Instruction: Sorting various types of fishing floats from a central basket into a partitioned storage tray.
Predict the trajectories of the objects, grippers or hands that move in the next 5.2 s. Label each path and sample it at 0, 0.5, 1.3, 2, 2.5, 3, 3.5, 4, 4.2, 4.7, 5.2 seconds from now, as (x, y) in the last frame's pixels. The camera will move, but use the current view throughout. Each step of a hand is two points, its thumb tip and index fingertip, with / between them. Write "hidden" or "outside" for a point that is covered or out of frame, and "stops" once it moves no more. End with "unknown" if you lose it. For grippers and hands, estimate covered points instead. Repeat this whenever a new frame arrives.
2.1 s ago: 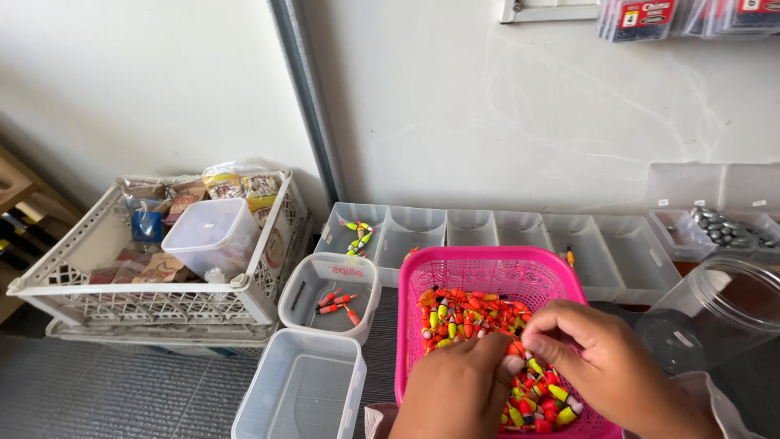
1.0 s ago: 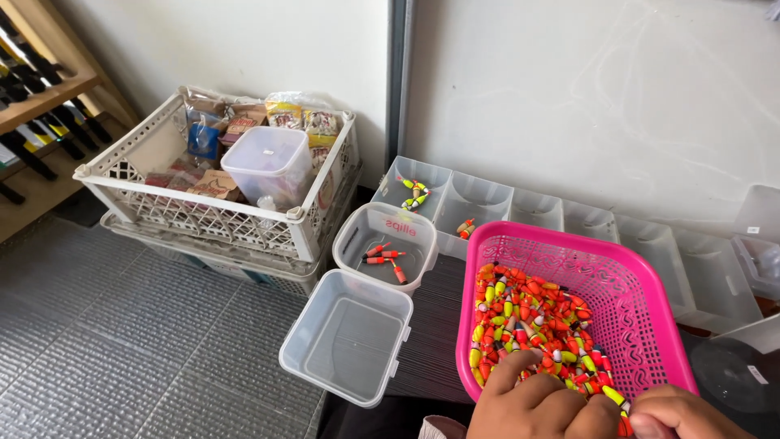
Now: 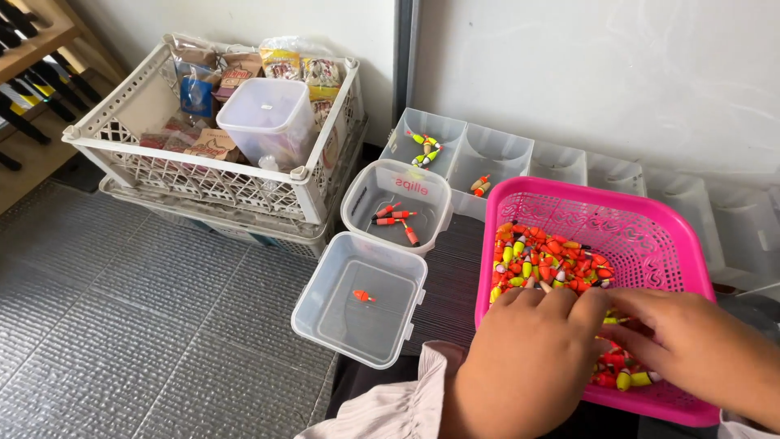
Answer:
yellow fishing float: (612, 321) (603, 306) (594, 309) (414, 163) (424, 140) hidden hidden hidden hidden hidden hidden
yellow fishing float: hidden hidden hidden (600, 352) (594, 326) (643, 310) (633, 310) (625, 300) (632, 305) (630, 289) (415, 134)
left hand: (597, 340)/(591, 307) (608, 307)/(595, 307) (588, 313)/(577, 316) (405, 168)/(391, 178) (425, 147)/(416, 142) (630, 308)/(602, 313) (615, 302)/(600, 305) (610, 296)/(588, 299) (615, 296)/(593, 298) (611, 285)/(583, 299) (398, 120)/(394, 131)
right hand: (608, 333)/(588, 312) (632, 316)/(620, 298) (624, 308)/(628, 324) (608, 381)/(581, 339) (587, 339)/(593, 336) (617, 324)/(613, 314) (626, 324)/(622, 313) (635, 310)/(616, 287) (622, 320)/(622, 302) (659, 302)/(629, 268) (602, 352)/(602, 340)

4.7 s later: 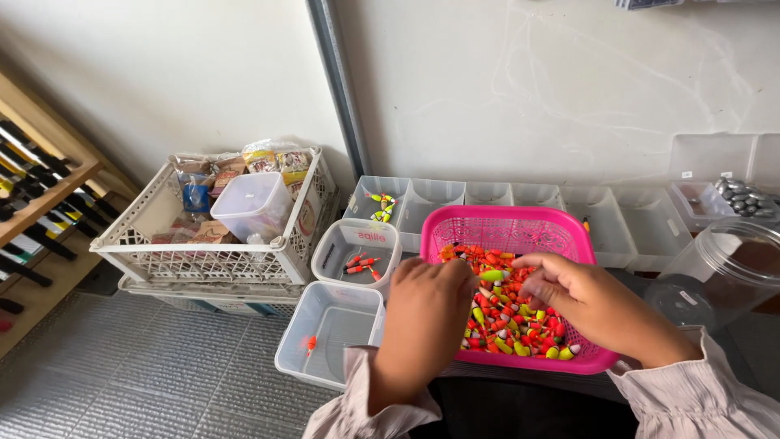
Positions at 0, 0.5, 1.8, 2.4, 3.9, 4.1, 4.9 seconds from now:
pink plastic basket: (514, 287) (514, 287) (514, 287) (514, 287) hidden hidden (599, 317)
yellow fishing float: (491, 276) (356, 196) hidden hidden hidden hidden hidden
tan and orange fishing float: hidden hidden hidden hidden hidden (395, 207) (431, 216)
left hand: (477, 275)/(463, 290) (339, 188)/(340, 197) (503, 280)/(490, 275) (491, 269)/(490, 273) unknown
right hand: (530, 284)/(515, 265) (528, 342)/(527, 332) (514, 271)/(518, 283) (519, 269)/(515, 270) (371, 186)/(372, 186) (383, 201)/(377, 202) (403, 193)/(403, 189)

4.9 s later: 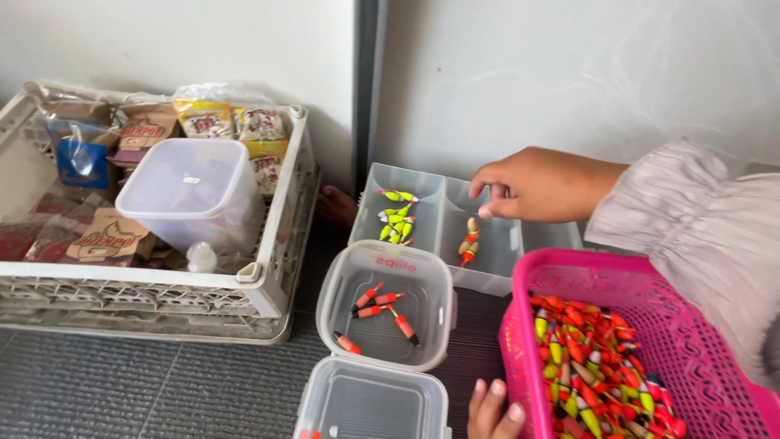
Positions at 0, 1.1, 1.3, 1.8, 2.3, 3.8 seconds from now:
pink plastic basket: (634, 360) (634, 360) (634, 360) (636, 348) (640, 361) (700, 407)
orange fishing float: hidden hidden hidden (685, 395) outside outside
left hand: (541, 428)/(528, 420) (560, 365)/(544, 332) (529, 347)/(510, 316) (552, 371)/(545, 344) outside/(633, 364) outside
right hand: (484, 212)/(475, 202) (694, 409)/(683, 401) (690, 404)/(670, 393) (654, 372)/(625, 363) (704, 425)/(691, 425) outside

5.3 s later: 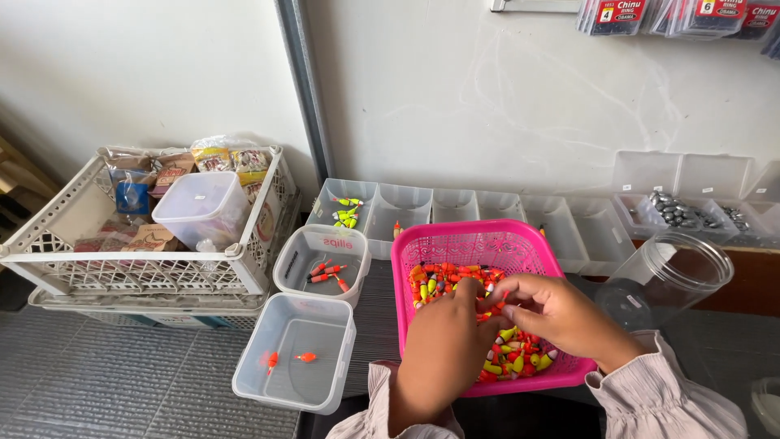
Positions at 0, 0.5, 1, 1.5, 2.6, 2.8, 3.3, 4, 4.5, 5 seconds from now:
orange fishing float: (497, 306) (494, 293) (490, 307) (494, 307) (316, 325) (288, 328) stops
slim orange and black float: hidden hidden hidden hidden hidden hidden (474, 287) (473, 280) (456, 275) (343, 268)
left hand: (504, 317)/(475, 304) (487, 297)/(491, 279) (495, 307)/(485, 309) (492, 315)/(482, 313) (353, 318)/(335, 290) (473, 295)/(460, 264) (471, 285)/(463, 287) (479, 288)/(466, 284) (471, 279)/(458, 273) (351, 268)/(324, 250)
right hand: (508, 310)/(491, 303) (508, 296)/(493, 281) (505, 302)/(495, 291) (499, 299)/(510, 315) (488, 327)/(500, 321) (484, 291)/(484, 287) (491, 283)/(488, 279) (491, 276)/(489, 273) (496, 262)/(481, 277) (476, 319)/(454, 319)

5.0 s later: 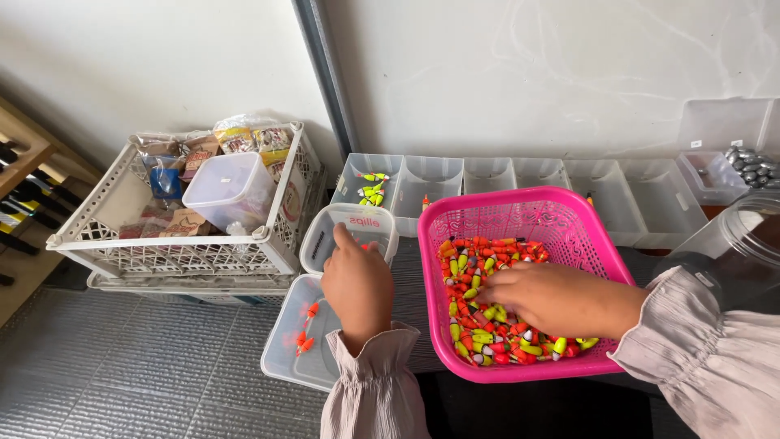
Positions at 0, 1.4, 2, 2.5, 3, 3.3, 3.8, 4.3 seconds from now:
slim orange and black float: (366, 248) (376, 264) stops
tan and orange fishing float: hidden (510, 265) (514, 265) (458, 165) (428, 192) stops
cream and orange fishing float: hidden hidden hidden hidden hidden (492, 266) (508, 237) (494, 250)
left hand: (371, 250)/(342, 231) (488, 281)/(486, 290) (477, 285)/(476, 294) (480, 308)/(484, 315) (460, 274)/(476, 238) (465, 263)/(477, 229) (480, 255)/(484, 257) (481, 256)/(467, 275)
right hand: (506, 303)/(482, 303) (517, 267)/(503, 251) (511, 269)/(511, 278) (446, 167)/(452, 171) (499, 276)/(503, 271) (494, 268)/(513, 280) (508, 248)/(491, 226) (497, 251)/(499, 253)

